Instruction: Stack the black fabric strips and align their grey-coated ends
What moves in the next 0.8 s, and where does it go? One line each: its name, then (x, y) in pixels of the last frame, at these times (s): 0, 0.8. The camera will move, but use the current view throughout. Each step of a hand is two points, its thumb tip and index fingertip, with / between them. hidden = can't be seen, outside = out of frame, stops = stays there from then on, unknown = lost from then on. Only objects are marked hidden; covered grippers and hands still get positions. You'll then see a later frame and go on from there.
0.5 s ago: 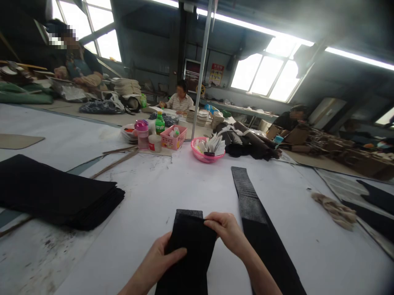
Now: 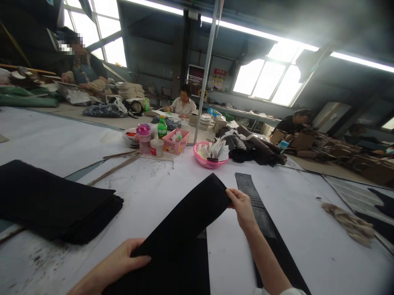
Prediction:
black fabric strip: (175, 238) (177, 192)
right hand: (226, 191)/(223, 193) (214, 188)/(216, 194)

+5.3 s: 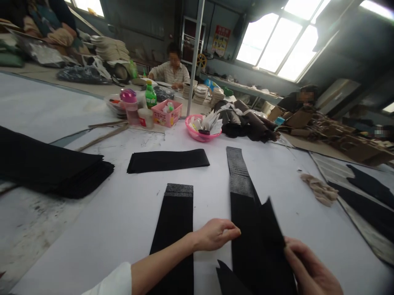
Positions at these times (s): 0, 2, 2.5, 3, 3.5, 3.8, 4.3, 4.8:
black fabric strip: (268, 258) (174, 248) (174, 238) (175, 232) (176, 230) stops
left hand: (236, 232)/(241, 234) (154, 251)/(154, 254) (167, 201)/(162, 211) stops
right hand: (287, 252)/(281, 246) (190, 206)/(194, 213) (189, 203)/(194, 210) (193, 200)/(195, 209) stops

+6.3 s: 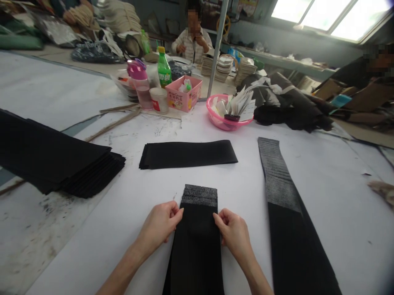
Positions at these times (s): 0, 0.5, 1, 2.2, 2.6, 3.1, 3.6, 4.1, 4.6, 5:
black fabric strip: (197, 253) (196, 255) (196, 255) (195, 258) (196, 256) (196, 257) (195, 260) (196, 261) (196, 263) (195, 266)
left hand: (184, 208)/(177, 221) (185, 209)/(177, 221) (186, 210)/(176, 222) (185, 209)/(177, 222) (185, 210)/(177, 222) (185, 210)/(177, 222) (182, 210)/(181, 208) (188, 215)/(201, 206) (182, 215)/(192, 204) (180, 215)/(191, 205)
right hand: (217, 213)/(220, 226) (217, 213)/(220, 227) (217, 214)/(219, 226) (217, 215)/(219, 226) (218, 215)/(219, 226) (218, 217)/(220, 217) (217, 215)/(211, 210) (214, 218)/(209, 205) (224, 226)/(212, 208) (224, 212)/(217, 207)

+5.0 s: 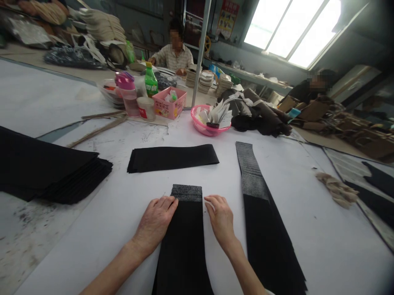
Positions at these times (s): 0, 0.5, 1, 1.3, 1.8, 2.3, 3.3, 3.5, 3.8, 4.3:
left hand: (169, 210)/(178, 201) (173, 204)/(176, 205) (174, 201)/(175, 201) (174, 200)/(177, 196) (174, 201)/(178, 197) (174, 200)/(179, 195) (171, 202)/(179, 195) (169, 203)/(179, 195) stops
right hand: (207, 203)/(201, 200) (189, 198)/(190, 196) (188, 200)/(190, 195) (188, 200)/(190, 196) (189, 200)/(187, 198) (188, 199)/(183, 198) (187, 201)/(180, 197) stops

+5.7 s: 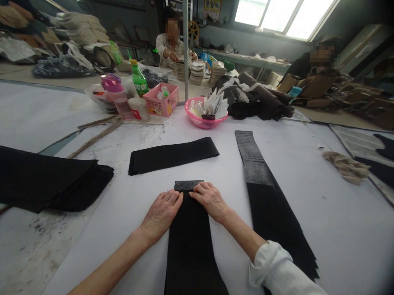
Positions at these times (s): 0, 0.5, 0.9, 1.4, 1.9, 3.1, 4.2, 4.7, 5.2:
black fabric strip: (191, 246) (192, 247) (193, 246) (192, 244) (192, 240) (192, 237) (189, 239) (189, 243) (188, 249)
left hand: (175, 203)/(184, 194) (183, 202)/(189, 194) (182, 203)/(193, 193) (186, 202)/(196, 193) (188, 201)/(198, 193) (190, 200)/(201, 192) (170, 202)/(181, 193) (165, 204)/(174, 196) (167, 202)/(173, 194)
right hand: (193, 196)/(190, 196) (194, 196)/(192, 195) (199, 195)/(196, 195) (203, 196)/(201, 195) (204, 194)/(202, 194) (210, 198)/(202, 194) (209, 199)/(200, 191) (208, 194)/(200, 189) (189, 197)/(190, 195)

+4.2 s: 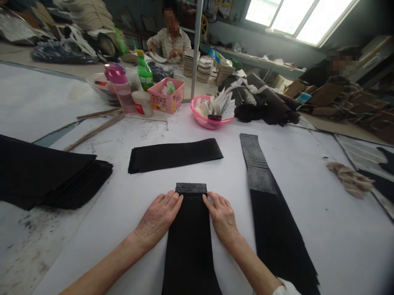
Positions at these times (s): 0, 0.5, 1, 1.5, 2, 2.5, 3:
black fabric strip: (190, 247) (189, 252) (188, 258) (186, 281) outside outside outside
left hand: (171, 206)/(183, 197) (166, 207)/(175, 199) (168, 206)/(175, 198) (177, 216)/(177, 219) (179, 229)/(180, 232) (172, 236)/(169, 243) (174, 247)/(172, 250)
right hand: (211, 205)/(203, 196) (211, 200)/(203, 194) (191, 201)/(192, 199) (192, 213)/(195, 215) (190, 226)/(194, 230) (205, 239)/(212, 242) (185, 247)/(180, 245)

